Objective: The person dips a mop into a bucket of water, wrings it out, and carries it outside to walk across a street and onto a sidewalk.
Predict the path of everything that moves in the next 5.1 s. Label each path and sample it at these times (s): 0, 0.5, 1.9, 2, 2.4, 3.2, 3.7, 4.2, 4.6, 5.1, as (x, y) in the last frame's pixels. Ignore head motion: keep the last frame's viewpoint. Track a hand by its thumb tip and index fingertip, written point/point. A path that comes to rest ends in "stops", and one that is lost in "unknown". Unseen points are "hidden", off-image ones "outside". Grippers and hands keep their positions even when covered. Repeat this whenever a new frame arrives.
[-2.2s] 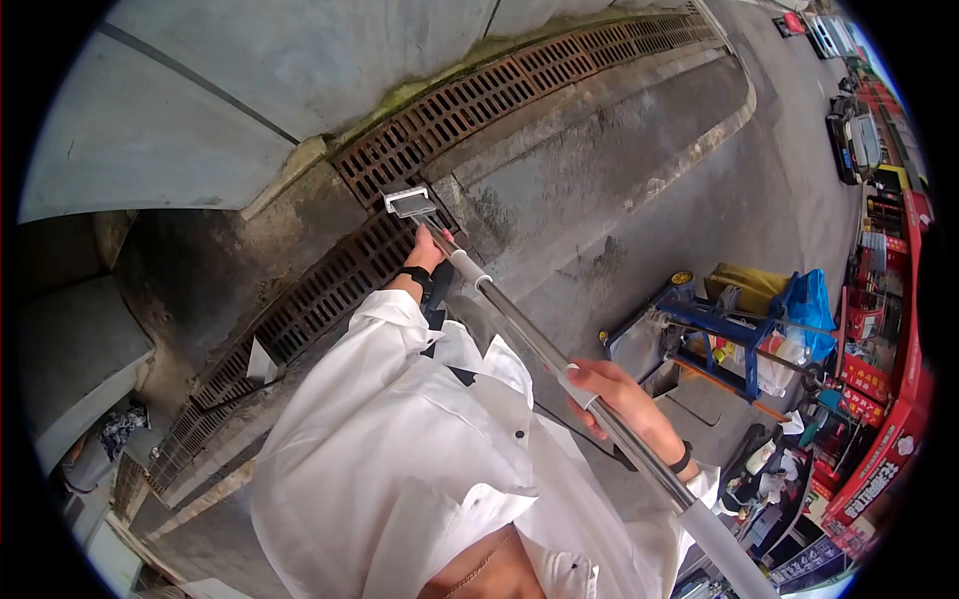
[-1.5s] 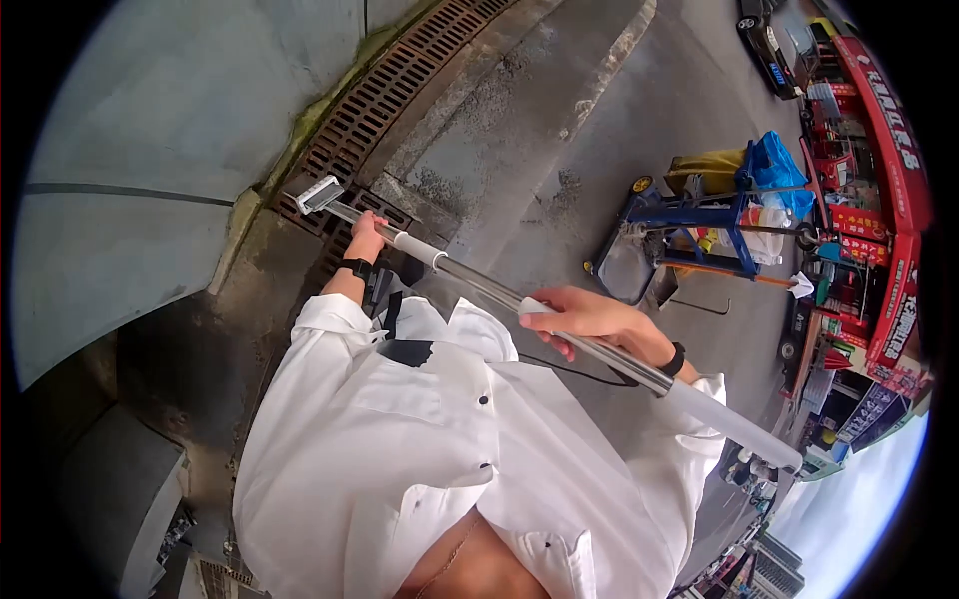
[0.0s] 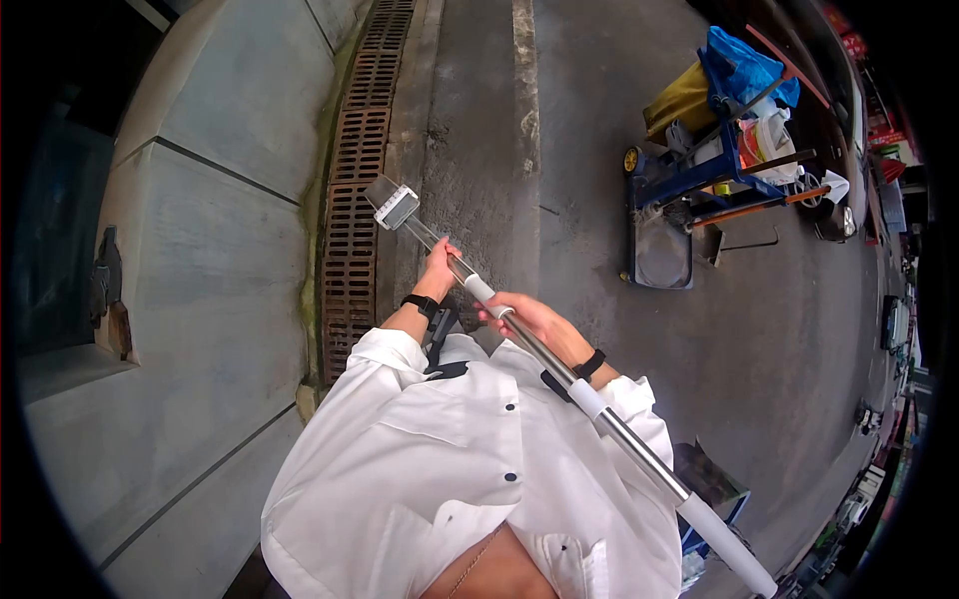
white flat mop with steel pole: (489, 298) (527, 204) outside outside outside outside outside outside stops
left hand: (446, 231)/(444, 241) (488, 157)/(487, 163) outside outside outside outside outside outside outside outside
right hand: (487, 296)/(480, 305) (525, 186)/(533, 195) outside outside outside outside outside outside outside outside

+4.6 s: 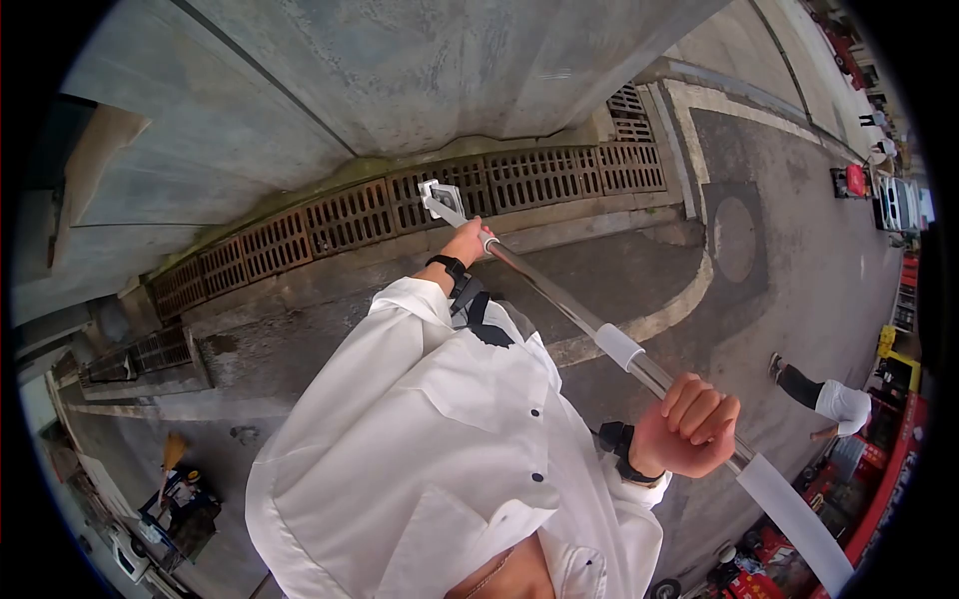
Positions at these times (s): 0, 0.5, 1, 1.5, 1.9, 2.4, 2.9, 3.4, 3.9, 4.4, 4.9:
white flat mop with steel pole: (532, 276) (535, 280) (543, 284) (545, 281) (542, 262) (544, 258) (555, 271) (560, 272) (563, 271) (552, 284) (554, 272)
left hand: (475, 212)/(477, 217) (460, 199)/(461, 205) (459, 200)/(460, 205) (475, 206)/(477, 211) (496, 205)/(497, 210) (510, 212)/(510, 215) (509, 218)/(509, 219) (510, 214)/(510, 215) (506, 210)/(506, 210) (475, 205)/(475, 205) (496, 208)/(496, 210)
right hand: (734, 424)/(704, 436) (787, 475)/(745, 491) (800, 477)/(761, 496) (786, 450)/(747, 468) (704, 359)/(676, 376) (664, 320)/(644, 344) (720, 376)/(690, 396) (737, 392)/(703, 413) (750, 403)/(712, 427) (786, 440)/(746, 463) (751, 406)/(717, 427)

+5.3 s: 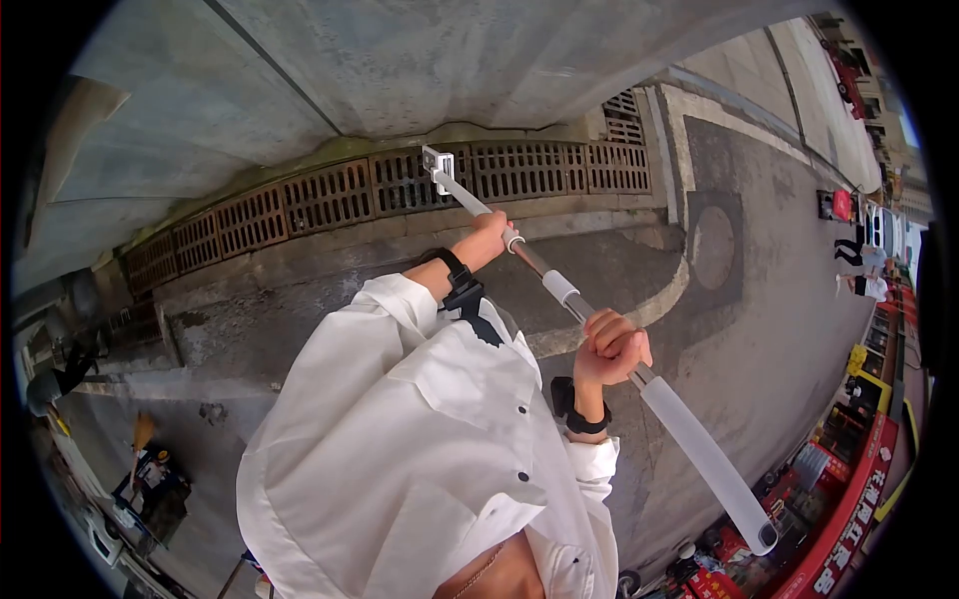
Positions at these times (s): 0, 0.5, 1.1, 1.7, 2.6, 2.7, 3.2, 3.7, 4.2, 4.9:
white flat mop with steel pole: (532, 261) (530, 265) (523, 258) (522, 284) (527, 291) (533, 296) (570, 361) (597, 467) (579, 495) (568, 531)
left hand: (500, 209)/(498, 211) (489, 213)/(489, 212) (473, 199)/(472, 197) (440, 189)/(439, 187) (486, 213)/(484, 215) (500, 223)/(497, 224) (568, 314)/(563, 314) (604, 412)/(600, 411) (594, 431)/(590, 429) (586, 495)/(583, 492)
right hand: (642, 333)/(615, 351) (654, 341)/(628, 365) (699, 369)/(670, 393) (745, 455)/(707, 475) (680, 446)/(647, 457) (672, 446)/(640, 455) (619, 436)/(597, 441) (610, 551)/(591, 543) (563, 598)/(553, 584) outside/(533, 591)

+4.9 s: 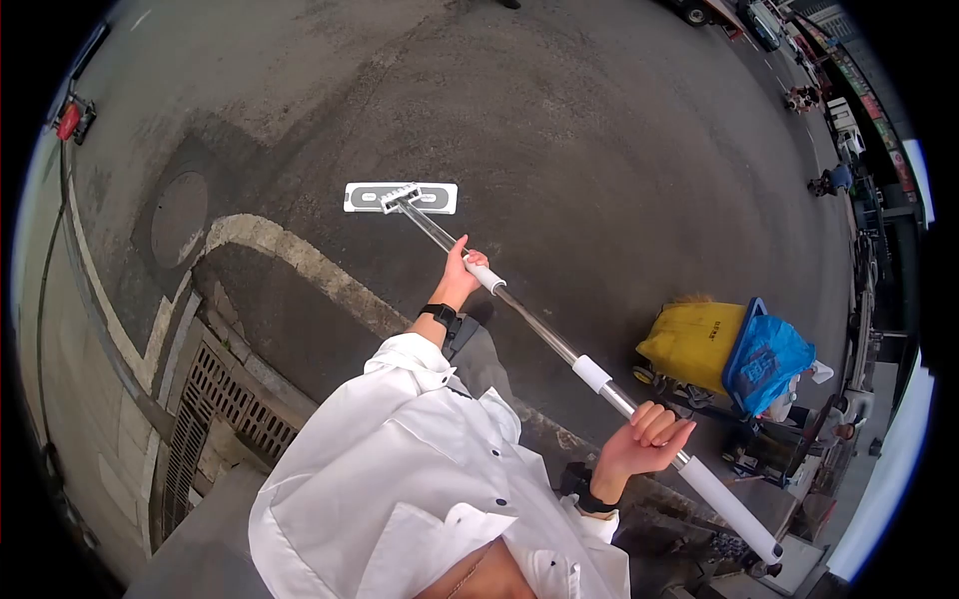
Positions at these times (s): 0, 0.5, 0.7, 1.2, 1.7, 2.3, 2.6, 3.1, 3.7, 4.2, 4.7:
white flat mop with steel pole: (529, 317) (653, 198) (670, 161) (701, 99) (705, 75) (692, 45) (710, 36) (713, 19) (717, 16) (732, 18) (743, 27)
left hand: (469, 233)/(466, 250) (574, 159)/(573, 170) (602, 135)/(600, 144) (654, 93)/(653, 97) (648, 63)/(649, 67) (644, 51)/(642, 52) (669, 42)/(668, 42) (676, 19)/(675, 19) (685, 19)/(684, 19) (708, 19)/(707, 20) (725, 32)/(724, 30)
right hand: (695, 418)/(663, 438) (796, 246)/(781, 266) (788, 181)/(787, 192) (788, 104)/(779, 114) (777, 81)/(773, 91) (748, 33)/(750, 41) (759, 28)/(755, 32) (752, 16)/(753, 21) (750, 8)/(750, 12) (759, 15)/(758, 18) (763, 23)/(763, 26)

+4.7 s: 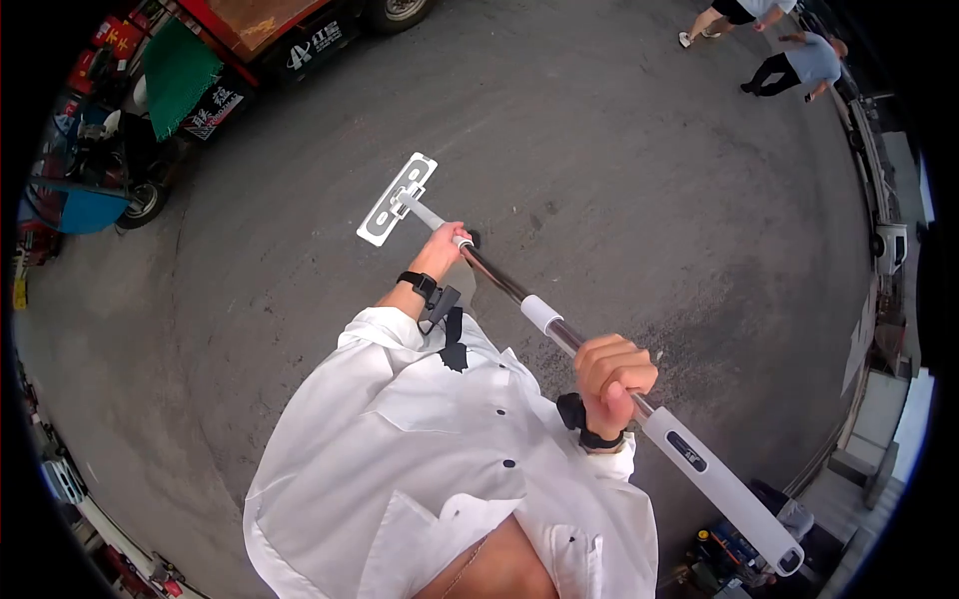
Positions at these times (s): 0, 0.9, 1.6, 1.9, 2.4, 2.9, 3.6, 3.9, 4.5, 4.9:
white flat mop with steel pole: (494, 274) outside outside outside outside outside hidden hidden hidden hidden
left hand: (460, 220)/(452, 226) outside outside outside outside outside outside outside outside unknown
right hand: (616, 384)/(618, 392) outside outside outside unknown

